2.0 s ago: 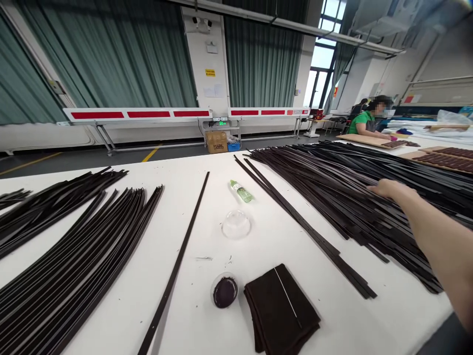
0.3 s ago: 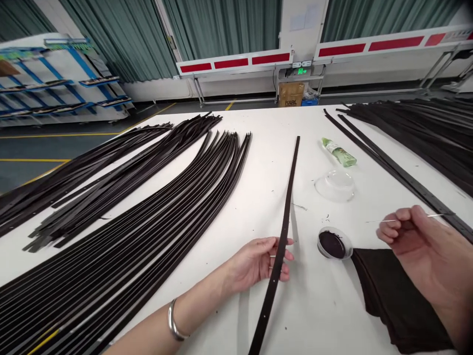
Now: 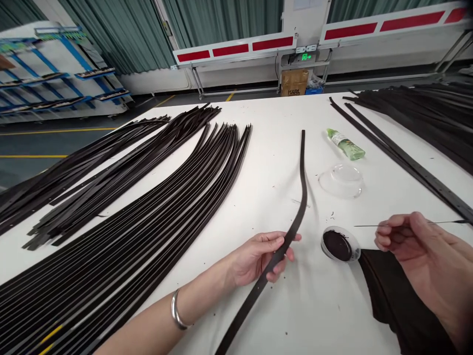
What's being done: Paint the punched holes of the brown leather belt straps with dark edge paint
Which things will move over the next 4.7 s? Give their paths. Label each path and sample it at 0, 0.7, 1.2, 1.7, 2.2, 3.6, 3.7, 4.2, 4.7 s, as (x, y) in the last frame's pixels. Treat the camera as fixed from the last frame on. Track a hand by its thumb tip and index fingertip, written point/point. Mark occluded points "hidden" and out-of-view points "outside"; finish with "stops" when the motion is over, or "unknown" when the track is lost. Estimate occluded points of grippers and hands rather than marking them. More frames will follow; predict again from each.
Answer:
dark brown leather belt strap: (293, 231) (301, 233) (270, 221) (285, 236) (296, 232) (299, 232) (298, 235) (301, 237) (303, 238)
thin metal paint applicator rod: (410, 224) (407, 226) (398, 224) (373, 238) (367, 243) (383, 250) (385, 256) (376, 273) (371, 277)
left hand: (286, 236)/(300, 237) (294, 243)/(305, 252) (266, 237)/(266, 252) (280, 256)/(289, 272) (290, 251)/(304, 253) (287, 264)/(300, 259) (288, 271)/(300, 257) (289, 271)/(296, 260) (290, 276)/(297, 261)
right hand: (410, 220)/(395, 225) (402, 219)/(385, 228) (401, 218)/(381, 229) (370, 238)/(364, 253) (356, 240)/(358, 257) (360, 255)/(340, 261) (354, 259)/(335, 264) (335, 275)/(321, 280) (329, 277)/(314, 284)

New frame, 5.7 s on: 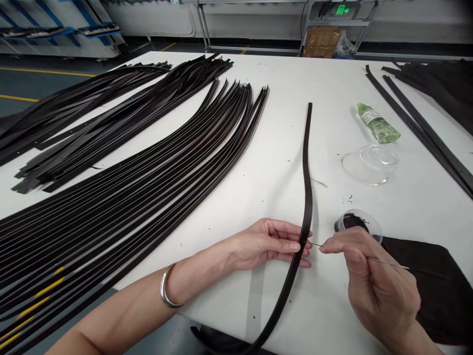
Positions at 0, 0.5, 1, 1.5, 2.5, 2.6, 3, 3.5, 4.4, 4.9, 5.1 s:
dark brown leather belt strap: (307, 215) (308, 215) (307, 215) (307, 218) (309, 205) (309, 206) (310, 207) (308, 208) (309, 214) stops
thin metal paint applicator rod: (370, 258) (369, 261) (365, 259) (348, 209) (411, 226) (405, 226) (396, 227) (404, 219) (373, 255) (367, 258) (366, 261)
left hand: (305, 250)/(312, 238) (307, 250)/(313, 238) (305, 248)/(312, 236) (304, 248)/(315, 233) (304, 235)/(309, 231) (304, 236)/(309, 230) (305, 237)/(311, 231) (307, 244)/(310, 234) stops
right hand: (343, 255)/(336, 267) (340, 255)/(329, 262) (338, 255)/(325, 255) (320, 211)/(325, 205) (390, 223)/(384, 239) (385, 223)/(382, 240) (380, 223)/(375, 238) (405, 212)/(377, 221) (343, 249)/(329, 253) (339, 251)/(325, 253) (338, 251)/(324, 253)

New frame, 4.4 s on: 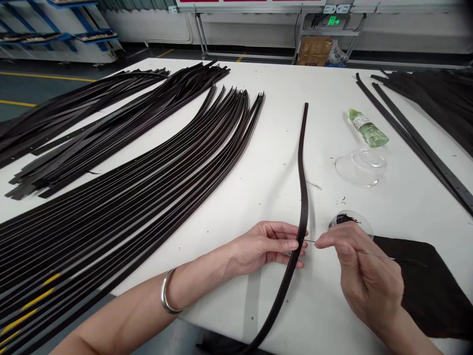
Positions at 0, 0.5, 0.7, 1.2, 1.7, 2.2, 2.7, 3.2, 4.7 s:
thin metal paint applicator rod: (362, 252) (357, 256) (356, 258) (379, 256) (354, 215) (412, 220) (386, 225) (422, 225) (360, 254)
right hand: (335, 248)/(323, 251) (332, 250)/(318, 252) (331, 250)/(317, 252) (354, 251)/(333, 248) (320, 210)/(331, 209) (394, 214)/(371, 218) (369, 221)/(364, 234) (411, 217)/(382, 228) (333, 248)/(319, 253)

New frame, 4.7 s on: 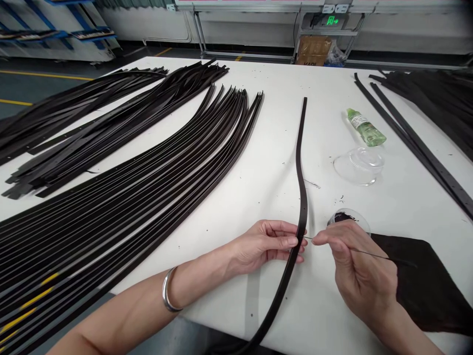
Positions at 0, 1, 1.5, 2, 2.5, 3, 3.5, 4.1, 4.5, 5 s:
dark brown leather belt strap: (303, 212) (303, 207) (311, 207) (305, 204) (305, 203) (304, 203) (304, 207) stops
thin metal paint applicator rod: (357, 250) (354, 236) (354, 203) (398, 223) (380, 223) (391, 217) (367, 251) (358, 251) (354, 253) (383, 251)
right hand: (331, 245)/(317, 249) (336, 228)/(330, 226) (327, 197)/(332, 195) (380, 219)/(366, 231) (364, 219)/(358, 232) (392, 210)/(365, 220) (337, 245)/(324, 249) (331, 246)/(317, 248) (329, 246)/(315, 248) (354, 241)/(327, 240)

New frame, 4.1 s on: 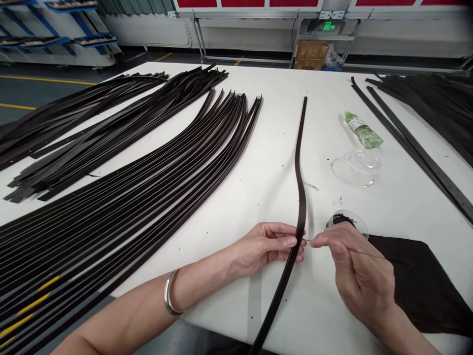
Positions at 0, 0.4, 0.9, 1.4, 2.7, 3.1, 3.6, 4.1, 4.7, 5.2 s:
thin metal paint applicator rod: (355, 251) (351, 254) (378, 252) (353, 210) (385, 225) (386, 217) (363, 246) (357, 244) (353, 249) (393, 244)
right hand: (328, 247)/(315, 249) (327, 247)/(312, 249) (350, 242)/(325, 241) (317, 203)/(328, 202) (370, 221)/(359, 233) (387, 208)/(362, 220) (337, 242)/(329, 254) (332, 240)/(319, 246) (330, 243)/(315, 247) (363, 231)/(338, 229)

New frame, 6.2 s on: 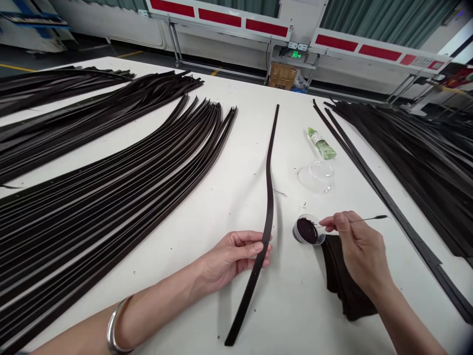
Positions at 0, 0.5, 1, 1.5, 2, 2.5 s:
thin metal paint applicator rod: (347, 222) (333, 226) (356, 226) (334, 232) (315, 254) (312, 256)
right hand: (334, 219)/(322, 227) (320, 225)/(317, 237) (345, 219)/(328, 229) (323, 227)/(303, 240) (297, 252)/(283, 258) (293, 252)/(278, 258)

